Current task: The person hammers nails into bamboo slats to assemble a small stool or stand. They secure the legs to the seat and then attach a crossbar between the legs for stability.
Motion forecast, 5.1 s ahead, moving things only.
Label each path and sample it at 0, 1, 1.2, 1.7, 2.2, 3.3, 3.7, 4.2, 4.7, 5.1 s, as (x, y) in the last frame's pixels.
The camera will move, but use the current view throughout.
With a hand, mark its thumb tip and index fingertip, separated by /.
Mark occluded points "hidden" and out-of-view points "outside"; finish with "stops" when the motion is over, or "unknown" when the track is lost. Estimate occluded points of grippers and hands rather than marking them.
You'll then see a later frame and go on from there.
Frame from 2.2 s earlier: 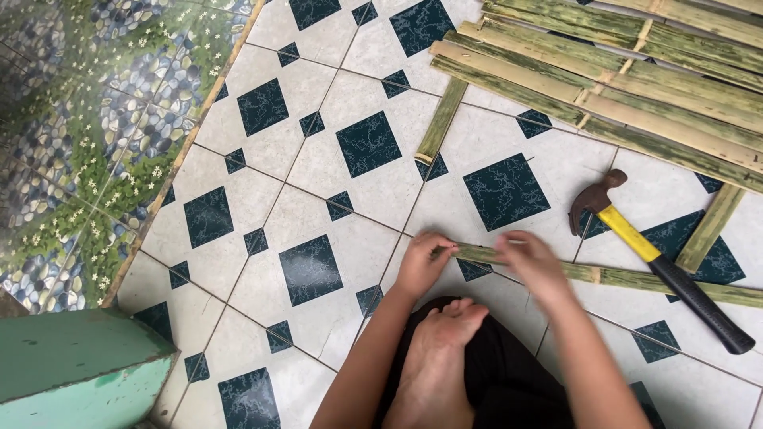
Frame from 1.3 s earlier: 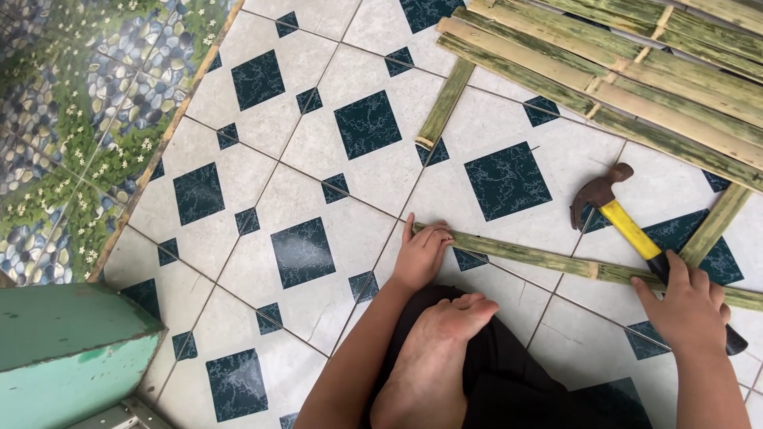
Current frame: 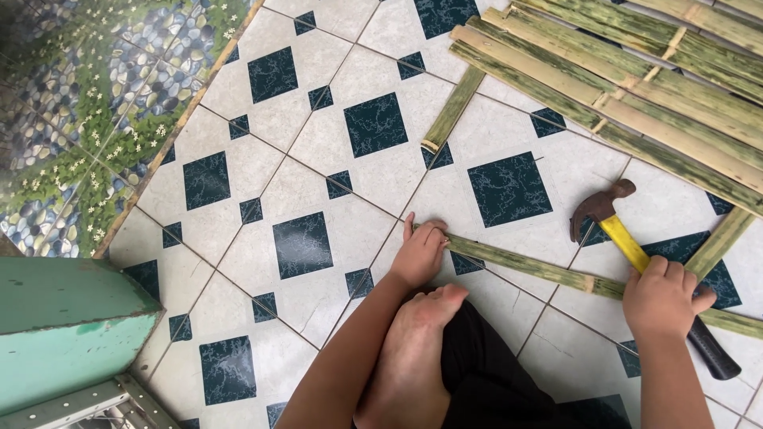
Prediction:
claw hammer with yellow and black handle: (635, 255) (496, 287) (494, 289) (489, 288) (487, 286) (489, 291) (489, 290) (631, 311) (665, 279) (687, 280)
long green bamboo slat: (589, 284) (576, 282) (577, 281) (576, 280) (574, 277) (576, 282) (573, 282) (586, 285) (641, 289) (667, 305)
left hand: (445, 241)/(445, 237) (439, 242)/(441, 238) (436, 244)/(441, 234) (435, 242)/(440, 233) (435, 241)/(440, 232) (436, 242)/(439, 236) (438, 244)/(440, 238) (440, 247)/(441, 227) (499, 222)/(502, 215) (509, 228)/(514, 218)
right hand: (637, 272)/(654, 271) (501, 305)/(514, 301) (499, 307)/(512, 305) (494, 305)/(511, 305) (491, 303)/(510, 306) (493, 306)/(510, 305) (493, 306)/(509, 309) (622, 325)/(621, 350) (651, 290)/(635, 313) (662, 290)/(645, 314)

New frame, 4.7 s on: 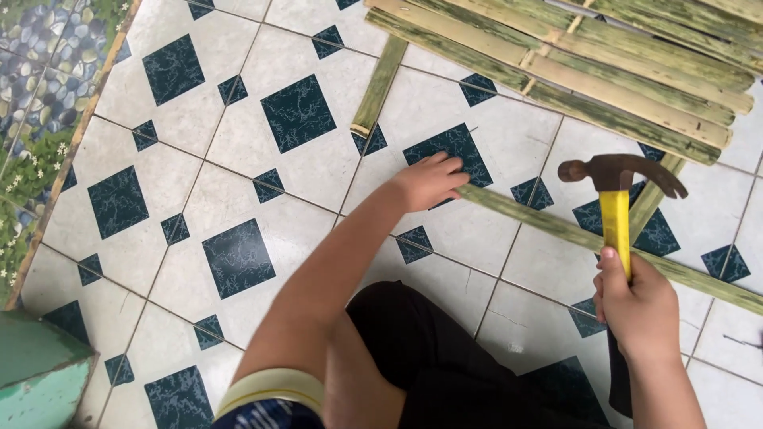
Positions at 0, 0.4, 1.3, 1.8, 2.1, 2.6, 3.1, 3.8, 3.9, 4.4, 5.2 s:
claw hammer with yellow and black handle: (618, 244) (626, 241) (612, 239) (715, 292) (701, 285) (697, 278) (684, 264) (553, 241) (562, 241) (539, 252) (543, 250)
long green bamboo slat: (602, 244) (627, 258) (646, 255) (652, 254) (654, 252) (644, 250) (652, 234) (644, 201) stops
left hand: (456, 193)/(458, 185) (465, 199)/(469, 187) (477, 228)/(483, 209) (487, 224)/(497, 198) (481, 231)/(498, 206) (485, 223)/(498, 196) (488, 205)/(487, 189) (494, 192)/(491, 179) (493, 187)/(486, 181) (487, 181)/(490, 178) (487, 180)/(491, 178)
right hand: (609, 250)/(595, 274) (620, 248)/(605, 273) (610, 240)/(603, 265) (702, 297)/(725, 319) (691, 291)/(702, 321) (685, 287)/(701, 316) (673, 270)/(682, 295) (543, 254)/(527, 254) (549, 254)/(538, 255) (529, 261)/(546, 261) (533, 258)/(552, 266)

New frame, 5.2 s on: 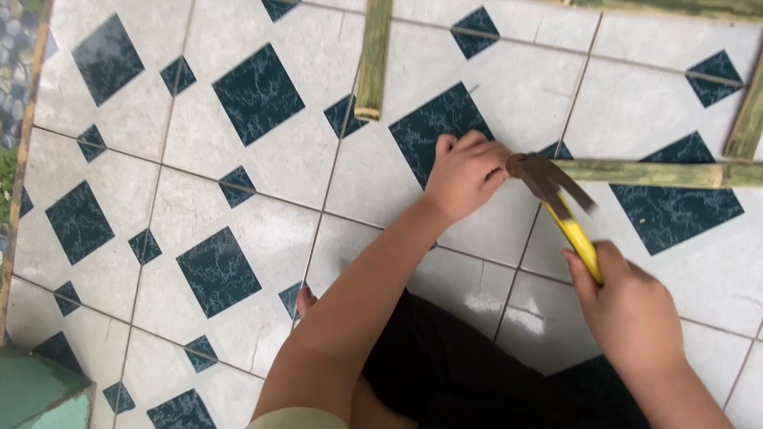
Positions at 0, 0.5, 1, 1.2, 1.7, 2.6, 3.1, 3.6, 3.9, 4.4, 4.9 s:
claw hammer with yellow and black handle: (584, 248) (604, 238) (710, 224) (682, 228) (604, 238) (573, 257) (576, 257) (578, 257) (595, 257) (621, 250) (621, 246)
left hand: (503, 169)/(508, 166) (516, 165)/(504, 166) (524, 172)/(509, 164) (525, 178)/(508, 169) (530, 184)/(535, 130) (514, 178)/(538, 135) (516, 180)/(540, 139) (517, 176)/(532, 129) (518, 176)/(525, 129) (520, 173)/(515, 128) (519, 172)/(513, 126)
right hand: (573, 260)/(597, 266) (591, 252)/(610, 252) (698, 232)/(713, 259) (665, 233)/(683, 258) (593, 253)/(603, 258) (563, 273)/(582, 271) (568, 272)/(590, 275) (569, 271)/(592, 272) (582, 269)/(603, 269) (607, 259)/(631, 277) (606, 253)/(632, 275)

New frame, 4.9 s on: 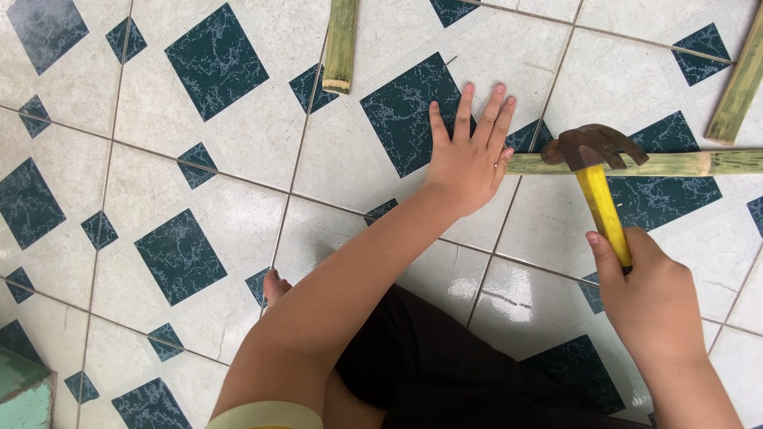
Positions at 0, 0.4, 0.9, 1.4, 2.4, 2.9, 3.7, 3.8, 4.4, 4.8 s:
claw hammer with yellow and black handle: (612, 229) (627, 222) outside outside (739, 269) (690, 267) (684, 273) (688, 275) (686, 270) (678, 270)
long green bamboo slat: (703, 163) (710, 168) (638, 181) (562, 48) (393, 192) (399, 172) stops
left hand: (510, 149)/(507, 99) (534, 178)/(505, 96) (597, 185)/(597, 161) (565, 93)/(564, 22) (551, 162)/(553, 114) (538, 139)/(523, 88) (536, 148)/(527, 93) (537, 149)/(529, 92) (532, 149)/(525, 95) (528, 147)/(522, 94)
right hand: (596, 236)/(620, 259) (616, 233)/(636, 256) outside outside (704, 274)/(687, 279) (673, 277)/(688, 310) (673, 282)/(675, 326) (678, 280)/(672, 325) (665, 272)/(676, 311) (647, 270)/(662, 295)

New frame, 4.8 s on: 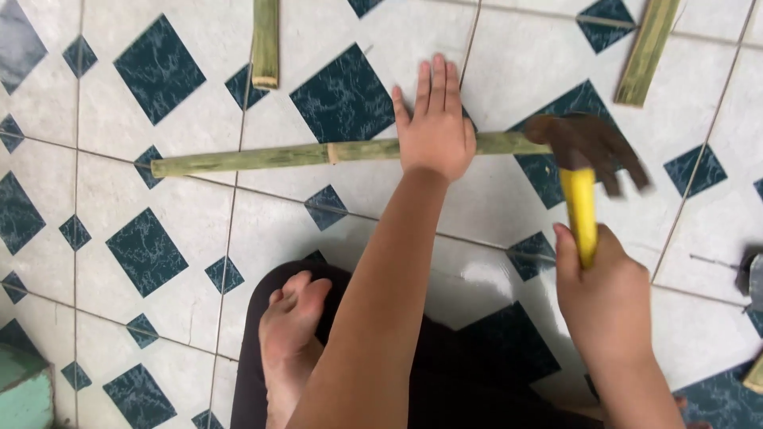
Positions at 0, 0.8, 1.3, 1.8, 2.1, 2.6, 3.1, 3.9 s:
claw hammer with yellow and black handle: (584, 229) (589, 231) (587, 235) (585, 232) (577, 239) (583, 236) (583, 228) (535, 223)
right hand: (555, 231)/(574, 254) (560, 232)/(578, 250) (563, 236)/(581, 257) (562, 241)/(574, 246) (554, 244)/(565, 245) (554, 248)/(557, 267) (548, 236)/(546, 241) (509, 227)/(511, 232)

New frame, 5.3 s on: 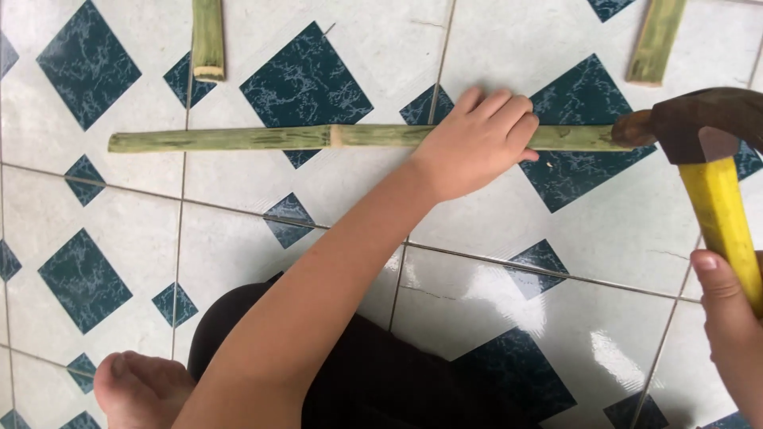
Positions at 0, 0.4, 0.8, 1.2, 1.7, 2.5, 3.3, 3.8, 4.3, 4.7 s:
claw hammer with yellow and black handle: (732, 253) (755, 250) (708, 227) (671, 221) (662, 221) (654, 238) (647, 215) (665, 218) (640, 215) (656, 208)
long green bamboo slat: (337, 136) (349, 128) (348, 118) (352, 113) (355, 111) (353, 111) (353, 110) (348, 109) (344, 102) (344, 101)
left hand: (537, 146)/(524, 123) (555, 124)/(560, 93) (558, 102)/(560, 90) (553, 93)/(562, 90) (534, 82)/(548, 71) (541, 82)/(549, 81) (542, 85)/(549, 84) (541, 77)/(545, 82) stops
right hand: (707, 245)/(713, 281) (726, 245)/(748, 282) (691, 219)/(706, 260) (650, 214)/(689, 224) (663, 229)/(692, 227) (676, 215)/(640, 234) (658, 195)/(617, 223) (673, 193)/(631, 220) (644, 194)/(606, 225) (652, 185)/(619, 220)

